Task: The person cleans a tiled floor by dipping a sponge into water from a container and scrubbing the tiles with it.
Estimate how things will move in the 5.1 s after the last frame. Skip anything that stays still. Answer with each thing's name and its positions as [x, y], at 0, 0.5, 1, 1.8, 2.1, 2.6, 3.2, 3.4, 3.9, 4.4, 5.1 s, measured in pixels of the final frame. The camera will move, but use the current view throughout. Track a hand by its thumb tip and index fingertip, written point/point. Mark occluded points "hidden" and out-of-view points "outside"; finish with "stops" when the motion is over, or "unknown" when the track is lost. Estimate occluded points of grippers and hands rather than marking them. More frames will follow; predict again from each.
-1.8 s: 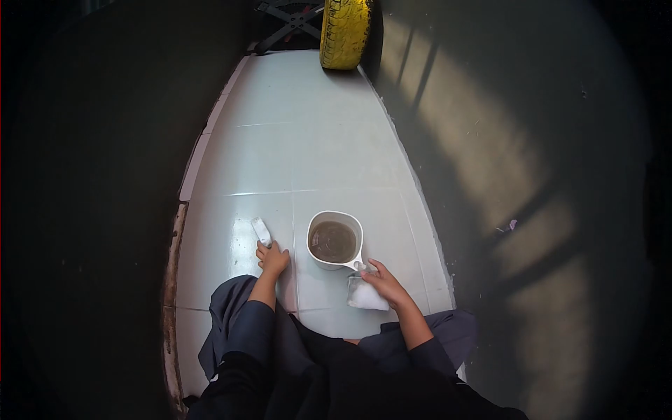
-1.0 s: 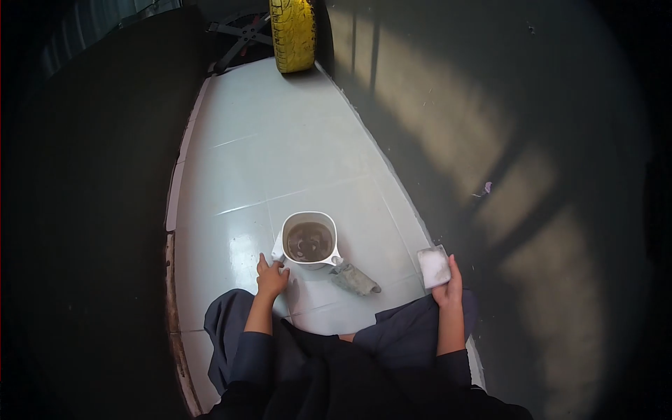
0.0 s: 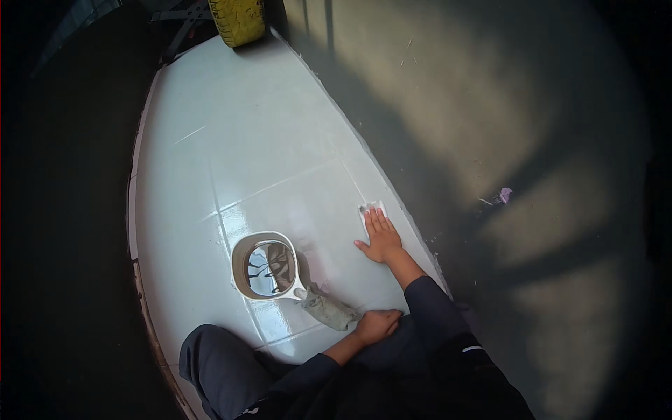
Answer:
wide white sponge with dirty edges: [373, 215] [356, 155] [400, 228] hidden hidden [396, 268] [399, 248] [390, 254] [369, 260] [403, 266] [387, 255]
left hand: [397, 321]/[399, 312] [396, 319]/[400, 309] [397, 316]/[397, 310] [397, 316]/[398, 309] [397, 316]/[396, 310] [378, 334]/[380, 329] outside/[207, 417] outside outside [188, 375]/[190, 367] [253, 303]/[251, 286]
right hand: [356, 239]/[368, 210] [334, 174]/[351, 150] [378, 257]/[395, 223] unknown

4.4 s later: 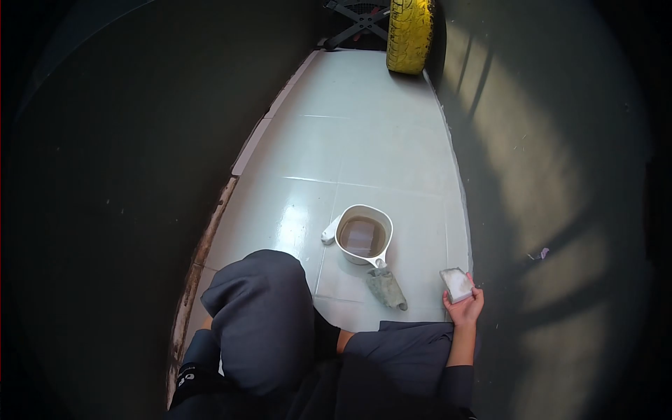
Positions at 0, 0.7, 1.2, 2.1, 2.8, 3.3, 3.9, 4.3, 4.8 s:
wide white sponge with dirty edges: [457, 285] [446, 276] [449, 273] [454, 267] [457, 275] [410, 235] [359, 239] [354, 230] [355, 228]
narrow white sponge block: [330, 232] [327, 232] [324, 203] [419, 277] [409, 286] stops
left hand: [241, 273]/[246, 270] [330, 257]/[337, 245] [321, 230]/[324, 217] [404, 289]/[403, 285] [392, 283]/[392, 273] [331, 293]/[334, 285] [322, 265]/[323, 264] [315, 272]/[317, 270] [308, 278]/[312, 276]
right hand: [476, 285]/[469, 269] [463, 271]/[455, 259] unknown

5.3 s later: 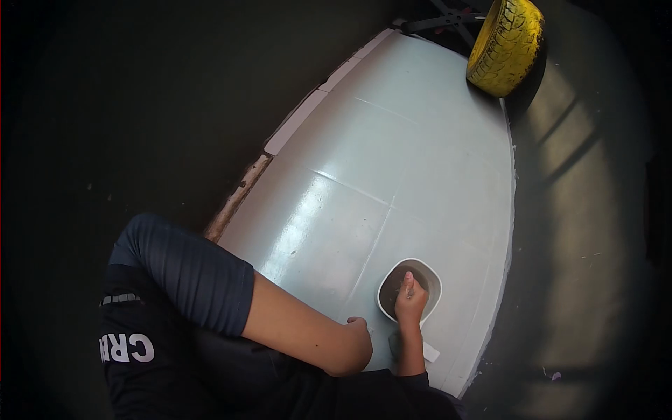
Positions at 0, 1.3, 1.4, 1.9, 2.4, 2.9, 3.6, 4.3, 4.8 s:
wide white sponge with dirty edges: [410, 290] hidden hidden [388, 224] [315, 225] [302, 234] [339, 245] [329, 247] [329, 247]
left hand: [336, 360]/[338, 354] [246, 345]/[254, 333] [244, 332]/[251, 319] [243, 288]/[254, 281] [274, 235]/[280, 237] stops
right hand: [409, 270]/[402, 282] [430, 261]/[427, 268] [434, 256]/[430, 264] [383, 199]/[380, 219] [320, 199]/[318, 210] [316, 223]/[316, 219] [361, 241]/[353, 226] [348, 244]/[343, 229] [347, 244]/[343, 229]

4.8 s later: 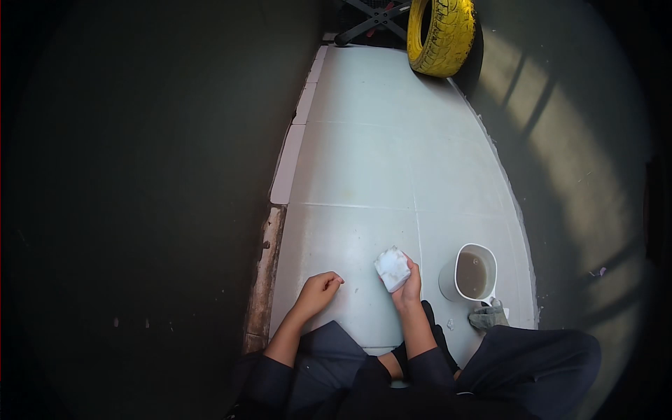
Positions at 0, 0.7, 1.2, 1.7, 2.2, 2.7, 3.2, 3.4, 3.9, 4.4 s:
wide white sponge with dirty edges: [393, 269] [388, 268] [357, 273] [353, 225] [364, 271] [361, 236] [384, 271] [383, 241] [391, 267] [397, 239]
left hand: [340, 277]/[341, 280] [340, 277]/[341, 280] [340, 278]/[342, 280] [339, 279]/[340, 280] [348, 283]/[347, 287] [347, 285]/[346, 286] [356, 291]/[354, 293] [367, 291]/[367, 292] [377, 281]/[374, 285] [374, 286]/[370, 290]
right hand: [409, 258]/[397, 247] [393, 263]/[394, 245] [344, 290]/[347, 265] [335, 237]/[344, 215] [347, 286]/[356, 262] [344, 252]/[353, 228] [363, 282]/[374, 259] [365, 251]/[374, 231] [372, 278]/[382, 256] [377, 249]/[388, 228]

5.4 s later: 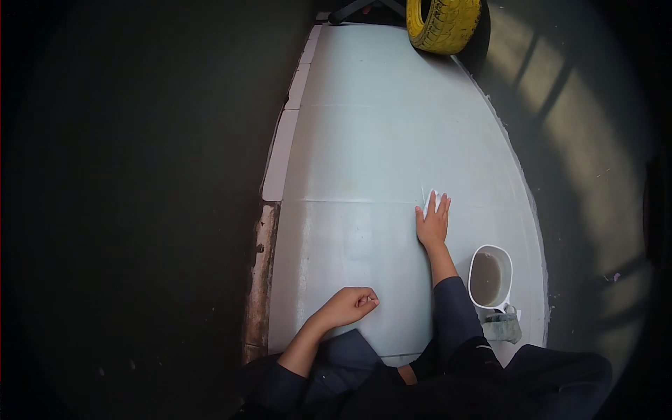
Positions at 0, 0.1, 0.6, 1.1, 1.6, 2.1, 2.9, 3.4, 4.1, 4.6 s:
wide white sponge with dirty edges: [435, 204] [428, 205] [324, 189] [290, 213] [298, 239] [286, 204] [296, 207] [304, 222] [298, 194] [307, 236]
left hand: [376, 300]/[374, 300] [373, 294]/[371, 295] [365, 292]/[359, 293] [353, 298]/[347, 300] [355, 313]/[337, 318] stops
right hand: [418, 207]/[432, 192] [413, 204]/[426, 190] [311, 198]/[317, 177] [285, 224]/[286, 200] [296, 253]/[294, 227] [278, 217]/[282, 193] [286, 217]/[290, 193] [293, 232]/[299, 206] [286, 204]/[294, 181] [296, 249]/[301, 222]

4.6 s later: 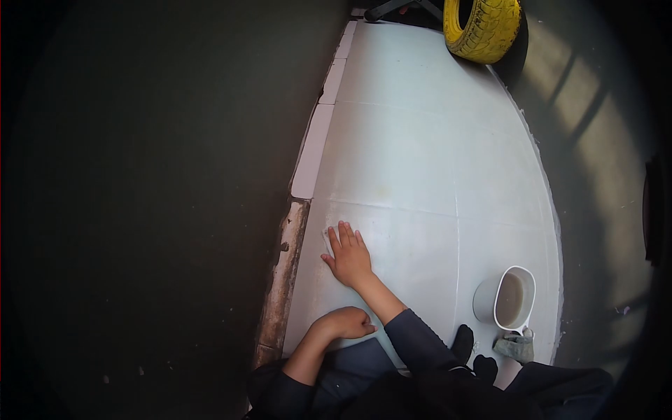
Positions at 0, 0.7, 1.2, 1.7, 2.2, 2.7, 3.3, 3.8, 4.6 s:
wide white sponge with dirty edges: [337, 239] [319, 189] [328, 282] [314, 216] [322, 270] [311, 222] [326, 278] [314, 220] [310, 248]
left hand: [377, 325]/[358, 329] [376, 324]/[358, 327] [381, 330]/[365, 339] [365, 304]/[349, 318] [363, 295]/[349, 313] [351, 281]/[338, 303] [359, 287]/[348, 308] [359, 284]/[349, 305] [364, 282]/[354, 304]
right hand: [324, 252]/[332, 224] [308, 198]/[314, 176] [317, 299]/[319, 268] [301, 226]/[309, 202] [312, 281]/[315, 256] [297, 234]/[303, 209] [320, 290]/[324, 267] [301, 231]/[309, 207] [297, 262]/[301, 235]

